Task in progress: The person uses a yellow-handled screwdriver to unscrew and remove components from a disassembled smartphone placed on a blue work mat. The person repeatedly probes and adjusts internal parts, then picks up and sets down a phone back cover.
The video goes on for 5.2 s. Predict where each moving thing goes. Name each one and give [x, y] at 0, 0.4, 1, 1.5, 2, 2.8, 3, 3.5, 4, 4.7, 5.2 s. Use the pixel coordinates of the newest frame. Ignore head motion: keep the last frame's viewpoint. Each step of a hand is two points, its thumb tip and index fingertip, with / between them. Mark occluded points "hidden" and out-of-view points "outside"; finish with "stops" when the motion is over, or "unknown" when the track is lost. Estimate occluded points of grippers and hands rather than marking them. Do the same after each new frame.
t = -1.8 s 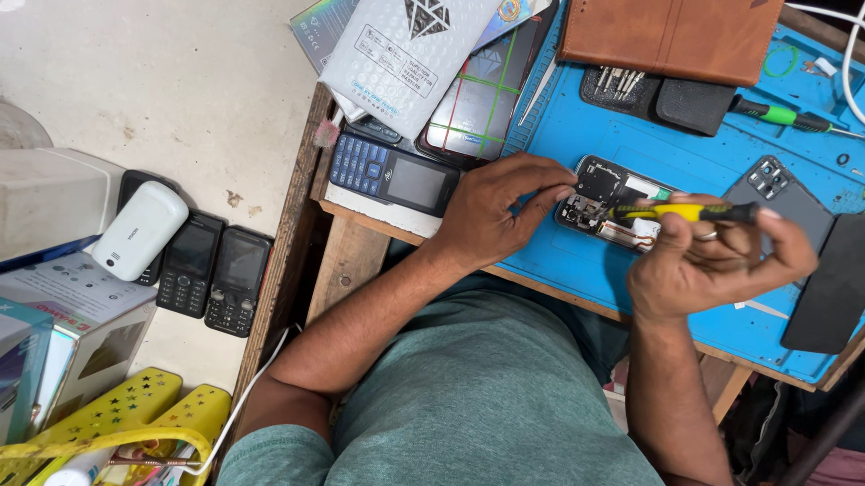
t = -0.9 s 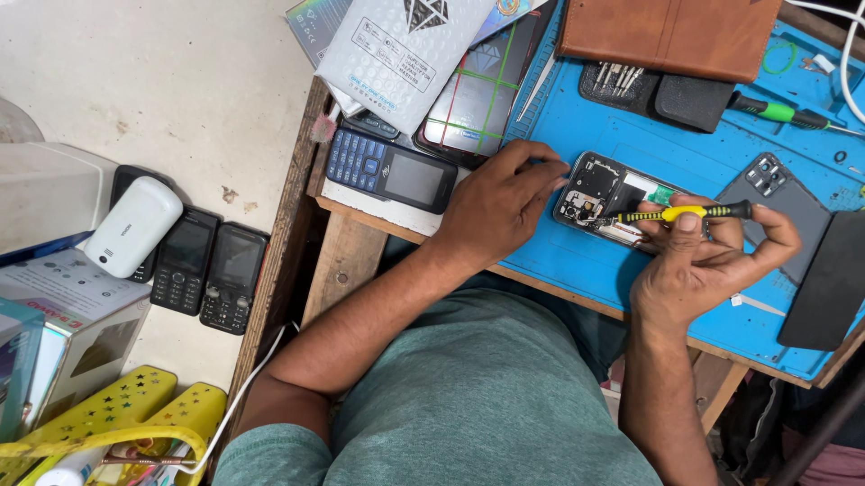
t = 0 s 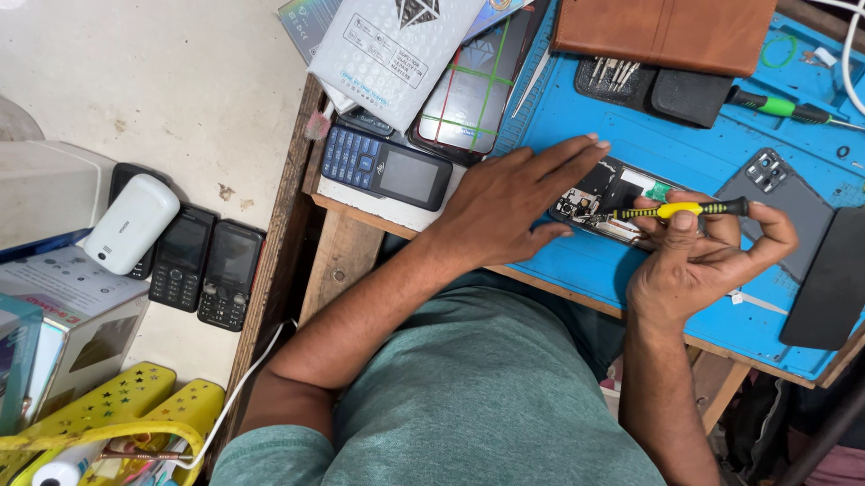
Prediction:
yellow and black screwdriver: [677, 209] [675, 211] [674, 213] [677, 215] [679, 214] [686, 217] [687, 228] [649, 264] [697, 252] [702, 248] [707, 238]
left hand: [566, 242]/[600, 147] [566, 231]/[612, 137] [571, 237]/[609, 145] [570, 239]/[601, 151] [566, 239]/[599, 159] [577, 234]/[573, 220] [578, 229]/[571, 215] [577, 228]/[568, 216] [581, 227]/[575, 211] [586, 223]/[579, 211] [588, 224]/[587, 212]
right hand: [681, 215]/[738, 212] [681, 215]/[739, 213] [679, 219]/[741, 217] [678, 219]/[742, 218] [686, 217]/[742, 217] [694, 223]/[747, 224] [689, 228]/[758, 241] [629, 271]/[692, 296] [698, 250]/[772, 275] [702, 246]/[777, 269] [706, 237]/[792, 261]

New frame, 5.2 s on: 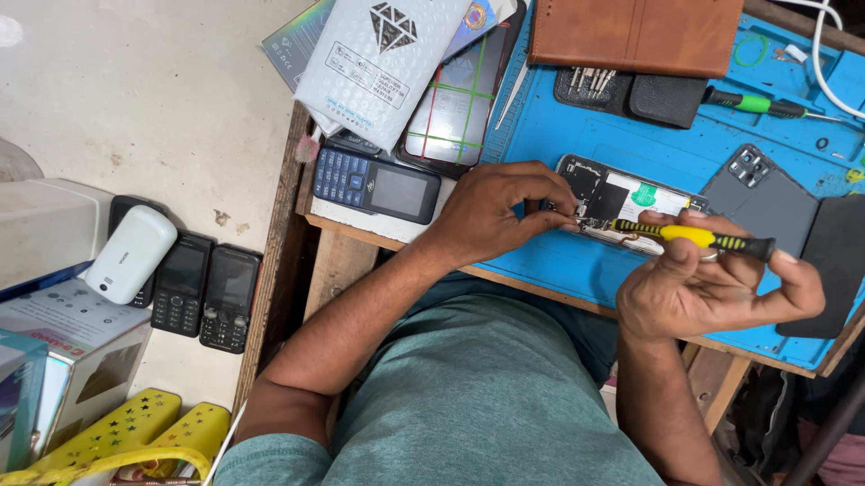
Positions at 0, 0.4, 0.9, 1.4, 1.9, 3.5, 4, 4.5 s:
yellow and black screwdriver: [685, 235] [686, 232] [664, 239] [672, 237] [629, 240] [632, 238] [633, 235] [612, 246]
left hand: [571, 226]/[569, 214] [571, 224]/[566, 212] [571, 223]/[566, 210] [568, 263]/[600, 172] [559, 247]/[587, 147] stops
right hand: [685, 234]/[768, 254] [683, 228]/[767, 248] [638, 234]/[736, 258] [652, 227]/[749, 247] [609, 241]/[686, 250] [616, 238]/[690, 247] [616, 236]/[692, 245] [586, 245]/[660, 260]

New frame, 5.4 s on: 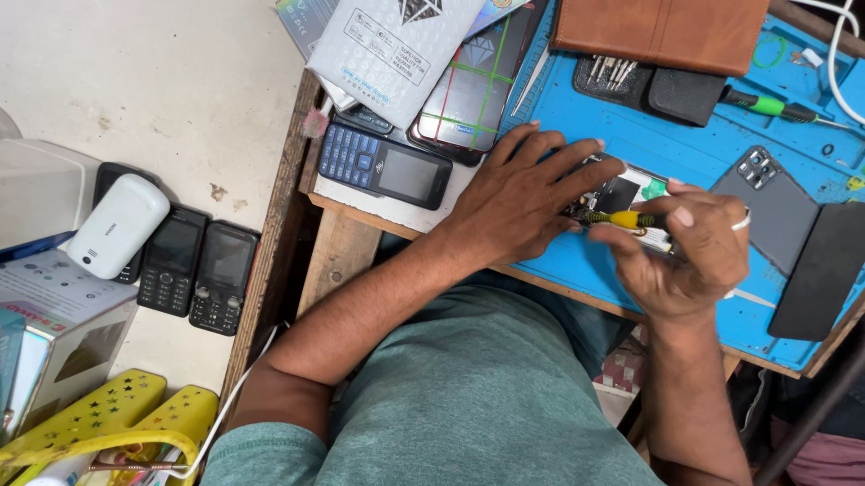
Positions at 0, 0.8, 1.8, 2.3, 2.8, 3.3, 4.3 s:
yellow and black screwdriver: [626, 219] [632, 225] [639, 222] [633, 224] [632, 222] [623, 228] [683, 194]
left hand: [576, 231]/[618, 164] [574, 242]/[616, 144] [526, 196]/[570, 99] [526, 182]/[542, 72] [559, 172]/[530, 71] [557, 176]/[530, 69] [510, 181]/[529, 68]
right hand: [592, 243]/[668, 211] [594, 244]/[685, 225] [597, 243]/[687, 226] [588, 241]/[681, 222] [600, 237]/[683, 220] [599, 237]/[678, 223] [663, 185]/[758, 192]

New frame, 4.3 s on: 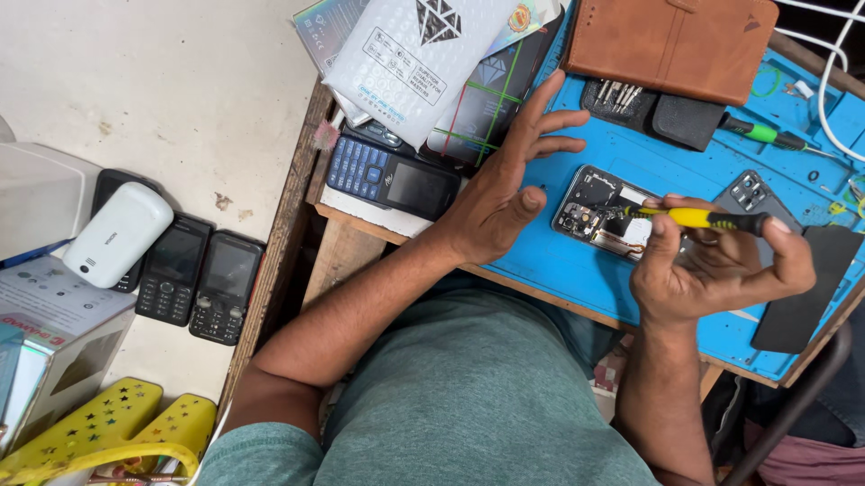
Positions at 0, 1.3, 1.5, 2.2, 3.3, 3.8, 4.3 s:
yellow and black screwdriver: [689, 217] [709, 192] [718, 190] [686, 231] [619, 250] [620, 239] [645, 241]
left hand: [530, 205]/[546, 87] [579, 204]/[592, 164] [582, 211]/[585, 190] [579, 207]/[579, 194] [538, 199]/[600, 137] [541, 230]/[622, 168] [574, 269]/[635, 173]
right hand: [669, 207]/[764, 221] [684, 190]/[789, 203] [692, 188]/[789, 192] [661, 219]/[764, 247] [592, 254]/[666, 266] [589, 263]/[670, 252] [601, 268]/[699, 257]

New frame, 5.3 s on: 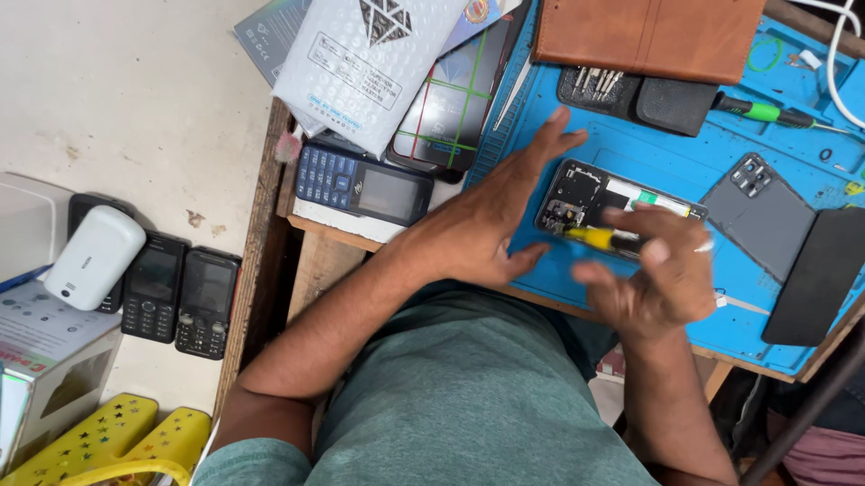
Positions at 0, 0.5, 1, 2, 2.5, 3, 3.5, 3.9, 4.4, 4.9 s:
yellow and black screwdriver: [599, 239] [588, 243] [585, 247] [690, 185] [695, 178] [665, 233] [726, 205] [685, 191] [672, 189] [646, 188]
left hand: [545, 249]/[556, 122] [508, 225]/[475, 87] [481, 236]/[476, 83] [528, 196]/[552, 165] [557, 215]/[560, 196] [556, 212]/[552, 193] [560, 259]/[589, 149] [557, 258]/[588, 145] [556, 260]/[589, 146] [557, 261]/[581, 138]
right hand: [573, 263]/[650, 247] [566, 263]/[640, 243] [567, 266]/[638, 253] [675, 184]/[787, 188] [688, 188]/[773, 181] [641, 231]/[746, 257] [701, 197]/[814, 223] [662, 185]/[759, 203] [646, 185]/[738, 199] [609, 201]/[700, 195]

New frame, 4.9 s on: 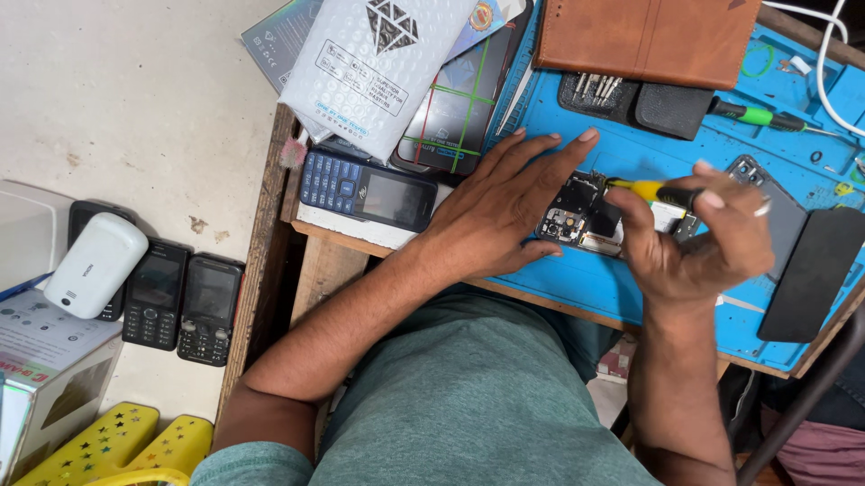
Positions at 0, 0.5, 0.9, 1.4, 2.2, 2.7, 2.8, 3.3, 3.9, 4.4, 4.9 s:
yellow and black screwdriver: [649, 190] [671, 169] [648, 184] [652, 189] [644, 189] [736, 197] [815, 234] [736, 275] [721, 264] [726, 266] [718, 259]
left hand: [558, 261]/[584, 140] [552, 254]/[589, 138] [553, 254]/[589, 134] [557, 256]/[590, 132] [551, 255]/[588, 134] [554, 260]/[590, 138] [555, 260]/[587, 142] [546, 225]/[554, 193] [543, 226]/[562, 198] [532, 238]/[553, 205] [524, 243]/[545, 213]
right hand: [611, 203]/[704, 199] [624, 186]/[730, 163] [623, 192]/[716, 179] [625, 199]/[720, 181] [617, 194]/[712, 185] [731, 209]/[836, 201] [833, 227]/outside [656, 292]/[744, 210] [653, 280]/[709, 209] [655, 280]/[712, 209] [648, 275]/[703, 205]

